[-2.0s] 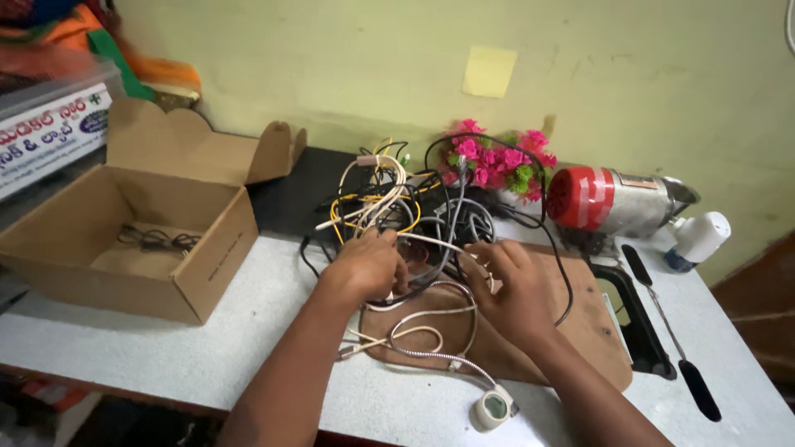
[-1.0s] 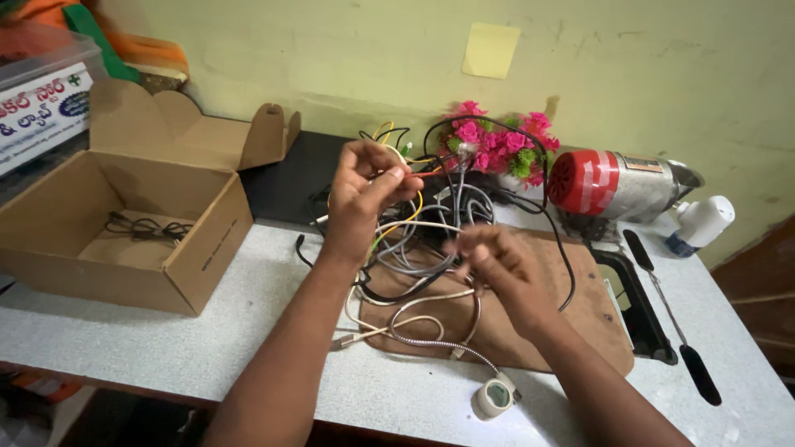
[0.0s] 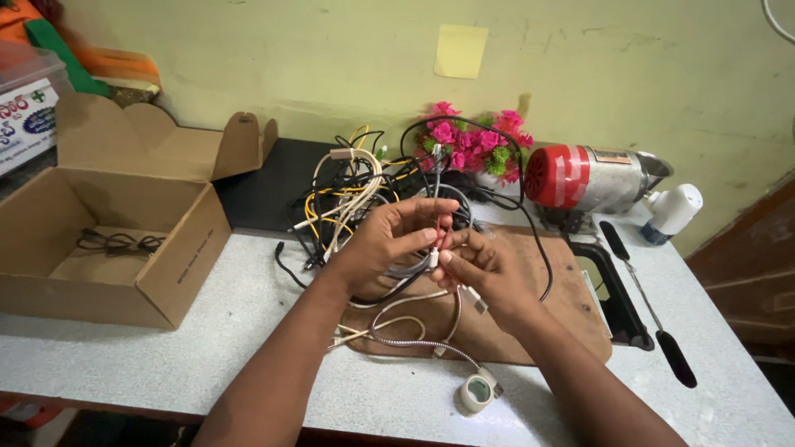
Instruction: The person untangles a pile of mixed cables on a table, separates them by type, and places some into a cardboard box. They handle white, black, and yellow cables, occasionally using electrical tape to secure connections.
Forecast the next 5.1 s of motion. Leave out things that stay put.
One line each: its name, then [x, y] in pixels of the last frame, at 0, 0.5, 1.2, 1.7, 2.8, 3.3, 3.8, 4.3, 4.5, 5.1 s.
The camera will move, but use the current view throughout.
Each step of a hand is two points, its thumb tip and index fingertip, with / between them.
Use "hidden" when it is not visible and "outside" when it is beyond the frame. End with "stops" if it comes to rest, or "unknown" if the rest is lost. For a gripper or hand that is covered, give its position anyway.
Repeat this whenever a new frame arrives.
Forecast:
short red USB cable with white plugs: [442, 238] [451, 223] [419, 225] [443, 241] [450, 245] [453, 242] [481, 267] [485, 279] [480, 271] [457, 225]
left hand: [434, 237]/[452, 209] [436, 229]/[448, 195] [404, 194]/[419, 203] [440, 228]/[452, 238] [450, 232]/[457, 245] [446, 248]/[447, 244] [473, 270]/[476, 266] [479, 286]/[483, 280] [477, 275]/[481, 272] [440, 227]/[455, 223]
right hand: [448, 255]/[440, 252] [451, 253]/[447, 242] [451, 250]/[450, 238] [460, 243]/[459, 231] [463, 240]/[466, 217] [462, 243]/[461, 229] [575, 212]/[598, 177] [584, 203]/[587, 191] [592, 196]/[590, 192] [471, 236]/[484, 224]

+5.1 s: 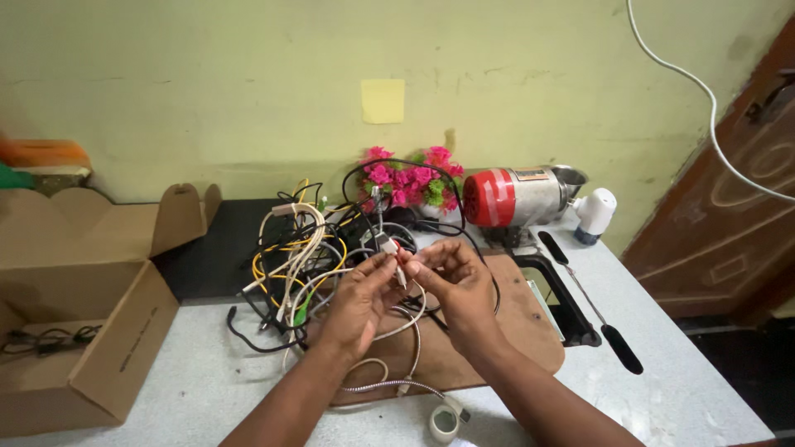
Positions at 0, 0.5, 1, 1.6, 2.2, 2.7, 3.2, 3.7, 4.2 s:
short red USB cable with white plugs: [400, 258] [405, 257] [414, 263] [408, 267] [413, 280] [424, 271] [399, 253] [410, 256] [410, 263]
left hand: [386, 263]/[399, 256] [395, 266]/[402, 258] [407, 273]/[410, 260] [404, 275]/[399, 266] [398, 288]/[401, 261] [410, 274]/[417, 271] [391, 257]/[397, 263] [406, 268]/[404, 262] [401, 270]/[401, 266]
right hand: [413, 267]/[424, 254] [417, 264]/[420, 253] [416, 269]/[438, 257] [412, 274]/[415, 269] [415, 293]/[412, 280] [427, 270]/[426, 264] [431, 253]/[407, 244] [424, 258]/[424, 223] [412, 276]/[410, 230]

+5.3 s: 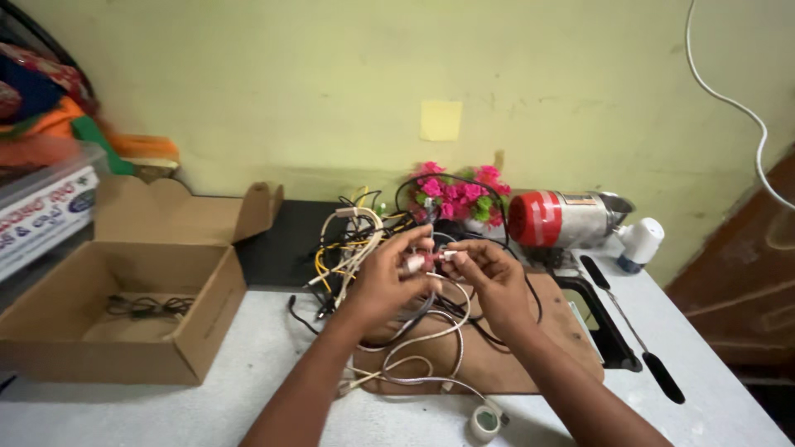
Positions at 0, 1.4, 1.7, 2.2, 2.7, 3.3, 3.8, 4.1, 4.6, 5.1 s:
gray network cable: [432, 232] [432, 232] [432, 232] [432, 232] [432, 232] [432, 232] [432, 232] [432, 232] [435, 261] [383, 257]
open cardboard box: [139, 298] [228, 309] [219, 310] [227, 311] [229, 311] [224, 308] [148, 295] stops
small bundled black cable: [149, 307] [149, 307] [149, 307] [238, 357] [187, 301] stops
small bundled cream cable: hidden [164, 306] [165, 300] [168, 290] stops
left hand: [439, 280]/[426, 236] [179, 323]/[151, 286] [177, 339]/[155, 283] [175, 325]/[156, 284] [170, 326]/[151, 282] [154, 304]/[140, 281] [126, 254]/[103, 230] [366, 261]/[365, 240] [396, 272]/[406, 266] [355, 229]/[354, 225]
right hand: [457, 258]/[450, 249] [224, 325]/[229, 306] [225, 294]/[225, 292] [241, 375]/[235, 371] [208, 294]/[202, 271] [203, 331]/[202, 319] [414, 282]/[420, 282] [417, 283]/[417, 275] [405, 314]/[404, 304] [448, 250]/[443, 261]

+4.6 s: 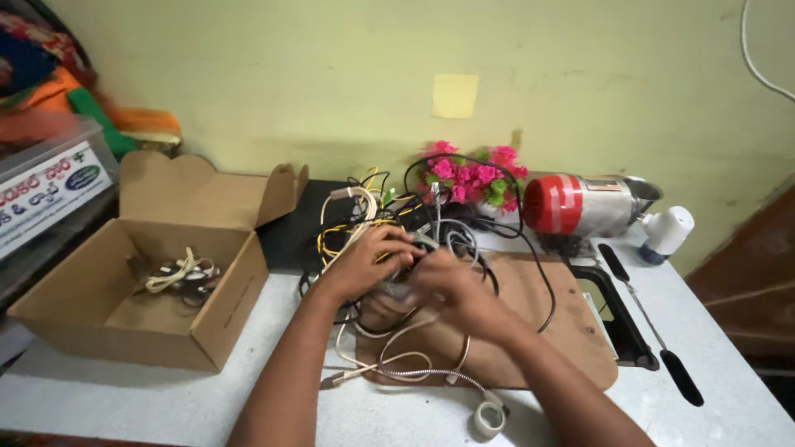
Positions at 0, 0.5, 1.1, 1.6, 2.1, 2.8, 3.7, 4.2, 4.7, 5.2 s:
gray network cable: [447, 246] [388, 242] [341, 252] [413, 254] [421, 231] [413, 195] [398, 230] [594, 179] [431, 216] [548, 190]
braided white USB cable: [425, 371] [425, 371] [491, 306] [469, 366] stops
tangle of black, cream and yellow cables: [373, 242] [365, 251] [360, 245] [344, 253] [344, 253] [344, 253] [344, 253] [359, 267] [365, 264] [358, 267]
left hand: [406, 257]/[416, 250] [363, 212]/[361, 207] [226, 186]/[221, 189] [424, 266]/[418, 234] [389, 270]/[395, 214] [374, 213]/[391, 194] [353, 206]/[356, 174] [402, 288]/[419, 253] [389, 236]/[378, 181] [442, 300]/[437, 251]
right hand: [415, 302]/[414, 291] [462, 237]/[456, 248] [494, 231]/[494, 213] [450, 243]/[441, 249] [430, 263]/[471, 190] [424, 264]/[452, 244] [452, 266]/[420, 276] [583, 200]/[577, 181] [474, 229]/[466, 217] [562, 192]/[546, 185]

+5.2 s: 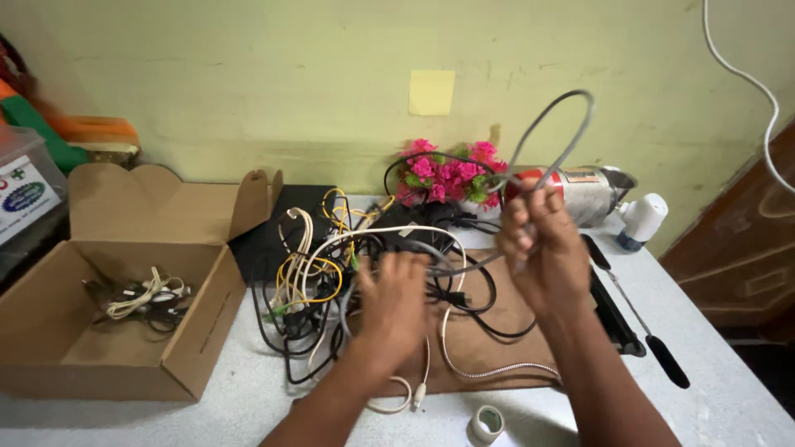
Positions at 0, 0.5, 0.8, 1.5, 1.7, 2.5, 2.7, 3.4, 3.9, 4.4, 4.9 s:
gray network cable: [534, 192] [417, 244] [446, 221] [445, 211] [451, 206] [408, 242] [401, 253] [410, 259] [408, 236] [383, 261] [456, 271]
tangle of black, cream and yellow cables: [342, 279] [341, 275] [344, 274] [317, 306] stops
left hand: [430, 307]/[422, 258] [417, 269]/[416, 266] [390, 297]/[395, 263] [416, 262]/[411, 221] [381, 236]/[364, 190] [400, 259]/[394, 223] [333, 220]/[338, 200] [365, 240]/[281, 181] [376, 234]/[378, 226] [349, 230]/[369, 225] [420, 278]/[441, 281]
right hand: [547, 194]/[530, 187] [414, 292]/[426, 268] [487, 210]/[488, 220] [448, 230]/[444, 247] [496, 204]/[479, 240] [423, 249]/[425, 255] [414, 278]/[441, 279] [459, 224]/[449, 207] [516, 207]/[493, 230] [403, 281]/[398, 280] [459, 241]/[447, 226]

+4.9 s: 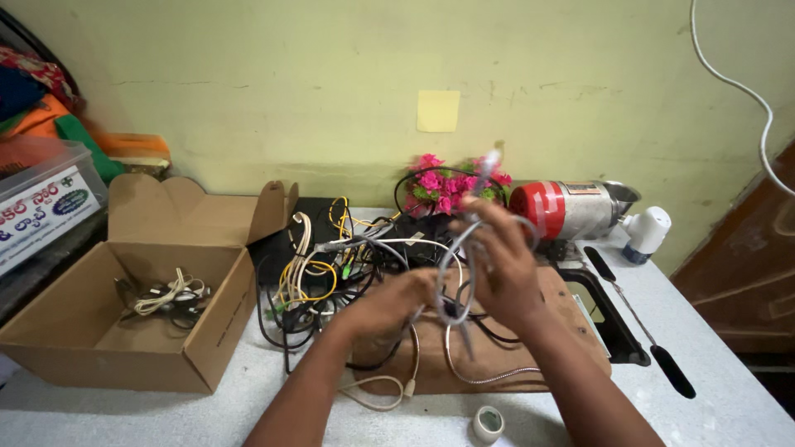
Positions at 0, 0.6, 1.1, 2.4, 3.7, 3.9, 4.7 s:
gray network cable: [462, 267] [414, 303] [402, 292] [419, 287] [311, 256] [367, 285] [421, 263]
left hand: [429, 276]/[450, 282] [416, 280]/[421, 252] [399, 258]/[417, 250] [427, 259]/[440, 261] [176, 217]/[195, 214] [319, 214]/[340, 232] [437, 284]/[430, 273]
right hand: [465, 240]/[453, 225] [433, 309]/[399, 301] [430, 259]/[423, 266] [430, 263]/[437, 262] [436, 273]/[426, 254] [447, 259]/[443, 252] [449, 239]/[457, 233]

